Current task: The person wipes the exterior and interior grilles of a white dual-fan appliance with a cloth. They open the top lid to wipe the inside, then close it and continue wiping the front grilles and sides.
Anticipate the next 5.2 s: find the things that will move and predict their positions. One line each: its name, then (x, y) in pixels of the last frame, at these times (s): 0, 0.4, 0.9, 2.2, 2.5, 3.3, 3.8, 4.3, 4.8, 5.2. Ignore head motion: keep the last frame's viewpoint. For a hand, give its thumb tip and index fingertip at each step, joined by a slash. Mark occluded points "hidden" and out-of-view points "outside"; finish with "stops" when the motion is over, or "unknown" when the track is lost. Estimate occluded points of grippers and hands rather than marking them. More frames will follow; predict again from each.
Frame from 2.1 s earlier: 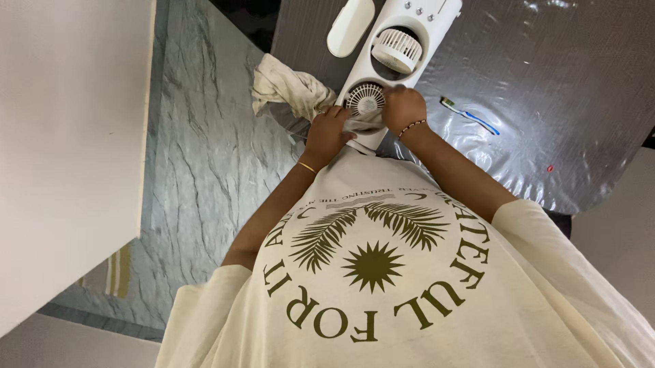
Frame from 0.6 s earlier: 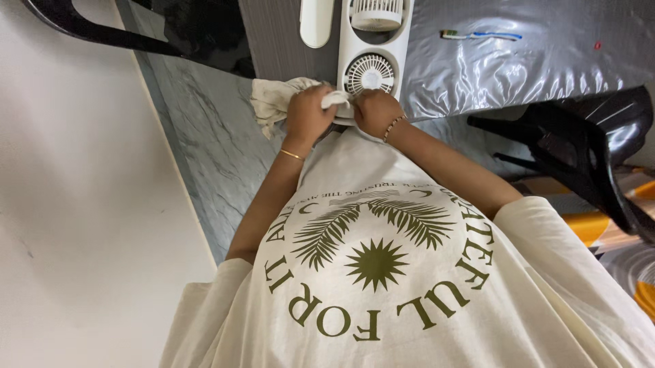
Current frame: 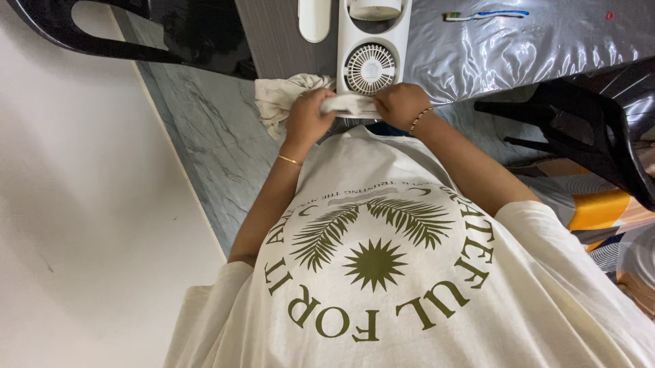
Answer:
white dual-fan appliance: (372, 49) (371, 38) (371, 38) (356, 10) (363, 22) (359, 16) (356, 10) stops
off-white cloth: (292, 97) (292, 106) (389, 52) (381, 104) (386, 109) (379, 111) (377, 107) stops
left hand: (333, 110)/(333, 98) (362, 107)/(358, 78) (318, 100)/(310, 87) (377, 65)/(329, 38) (363, 62)/(342, 52) (370, 57)/(341, 51) (369, 59)/(343, 48) stops
right hand: (376, 102)/(381, 103) (361, 107)/(352, 79) outside (369, 31)/(352, 24) (373, 11)/(355, 0) (367, 45)/(350, 32) (367, 44)/(355, 30) (362, 43)/(352, 32) (361, 34)/(355, 21) (363, 23)/(355, 8)

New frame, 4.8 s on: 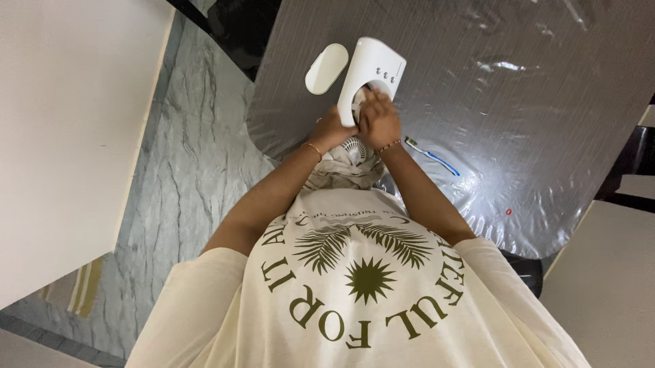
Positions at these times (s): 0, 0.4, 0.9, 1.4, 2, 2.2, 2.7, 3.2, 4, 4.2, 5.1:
white dual-fan appliance: (366, 94) (365, 95) (363, 95) (363, 94) (362, 95) (363, 96) (361, 98) (360, 100) (356, 98) (355, 83) (359, 90)
off-white cloth: (347, 172) (345, 172) (345, 171) (345, 172) (343, 171) (347, 171) (349, 171) (346, 173) (355, 167) (357, 163) (354, 160)
left hand: (357, 131)/(342, 113) (358, 132)/(342, 111) (357, 130)/(340, 113) (355, 129)/(341, 109) (354, 129)/(341, 111) (354, 129)/(337, 112) (353, 128)/(336, 113) (353, 128)/(337, 111) (346, 89)/(345, 91) (337, 83)/(337, 79) (354, 128)/(345, 99)
right hand: (361, 113)/(362, 102) (366, 107)/(366, 94) (370, 104)/(366, 93) (372, 107)/(367, 89) (366, 113)/(363, 102) (377, 105)/(371, 88) (377, 107)/(371, 93) (378, 115)/(373, 102) (402, 129)/(396, 123) (413, 134)/(404, 129) (392, 113)/(392, 107)

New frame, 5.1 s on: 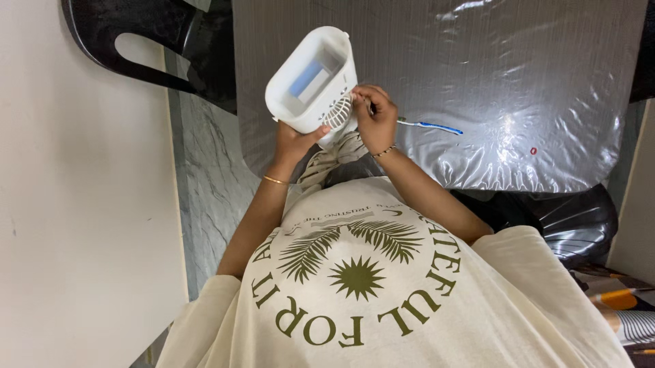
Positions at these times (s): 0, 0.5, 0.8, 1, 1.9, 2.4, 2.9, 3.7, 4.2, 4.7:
left hand: (326, 126)/(310, 102) (333, 129)/(323, 113) (336, 132)/(324, 116) (335, 133)/(323, 114) (337, 125)/(325, 104) (333, 125)/(319, 104) (325, 114)/(314, 98) (330, 118)/(316, 96) (331, 118)/(316, 97) (340, 136)/(326, 103)
right hand: (357, 98)/(355, 93) (358, 101)/(355, 86) (356, 104)/(352, 96) (361, 104)/(358, 95) (358, 118)/(350, 103) (371, 119)/(375, 95) (352, 115)/(352, 109) (337, 132)/(330, 114) (378, 118)/(373, 111) (355, 124)/(359, 109)

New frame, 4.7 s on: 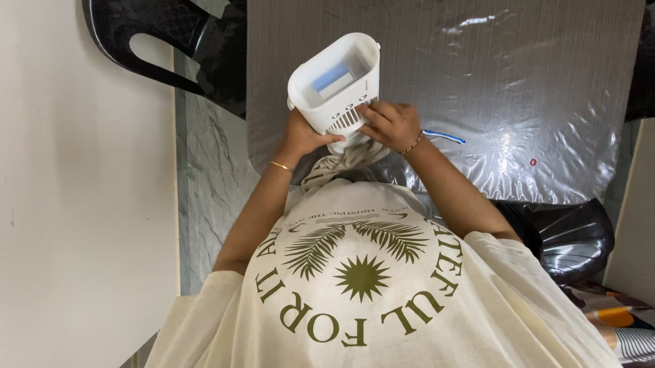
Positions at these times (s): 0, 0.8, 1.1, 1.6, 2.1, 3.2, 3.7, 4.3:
white dual-fan appliance: (337, 90) (356, 89) (343, 84) (338, 79) (325, 76) (368, 113) (359, 119) (361, 115)
off-white cloth: (348, 162) (352, 162) (352, 162) (352, 162) (352, 162) (344, 171) (360, 149) (367, 151)
left hand: (344, 136)/(333, 105) (348, 121)/(331, 89) (345, 119)/(327, 86) (333, 72)/(301, 37) (320, 75)/(284, 58) (325, 145)/(333, 151) (357, 168)/(359, 170) (357, 136)/(362, 110)
right hand: (359, 127)/(364, 112) (360, 102)/(374, 81) (353, 99)/(362, 77) (363, 100)/(382, 64) (348, 86)/(349, 84) (342, 158)/(340, 155) (367, 117)/(370, 95) (399, 126)/(399, 110)

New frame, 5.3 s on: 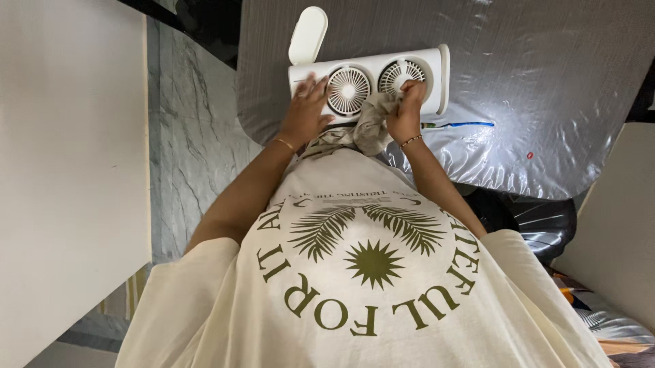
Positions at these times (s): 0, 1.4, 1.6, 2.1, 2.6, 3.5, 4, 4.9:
off-white cloth: (370, 125) (332, 139) (343, 135) (339, 136) (345, 136) (347, 135) (348, 136) (330, 142)
right hand: (401, 108)/(401, 90) (345, 98)/(342, 90) (356, 86)/(351, 74) (348, 85)/(341, 76) (350, 90)/(344, 81) (355, 90)/(345, 85) (357, 89)/(350, 82) (343, 104)/(335, 93)

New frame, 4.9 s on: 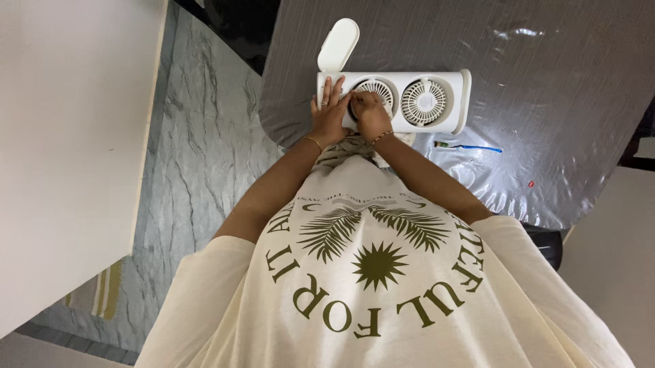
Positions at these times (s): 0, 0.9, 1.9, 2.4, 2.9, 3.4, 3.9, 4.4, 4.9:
off-white cloth: (356, 147) (356, 144) (353, 145) (357, 143) (358, 145) (365, 145) stops
right hand: (367, 112)/(360, 101) (364, 127)/(354, 106) (370, 129)/(359, 113) (376, 125)/(366, 113) (378, 131)/(368, 121) (379, 124)/(373, 118) (384, 115)/(378, 112) (386, 110)/(379, 109) (388, 113)/(384, 104)

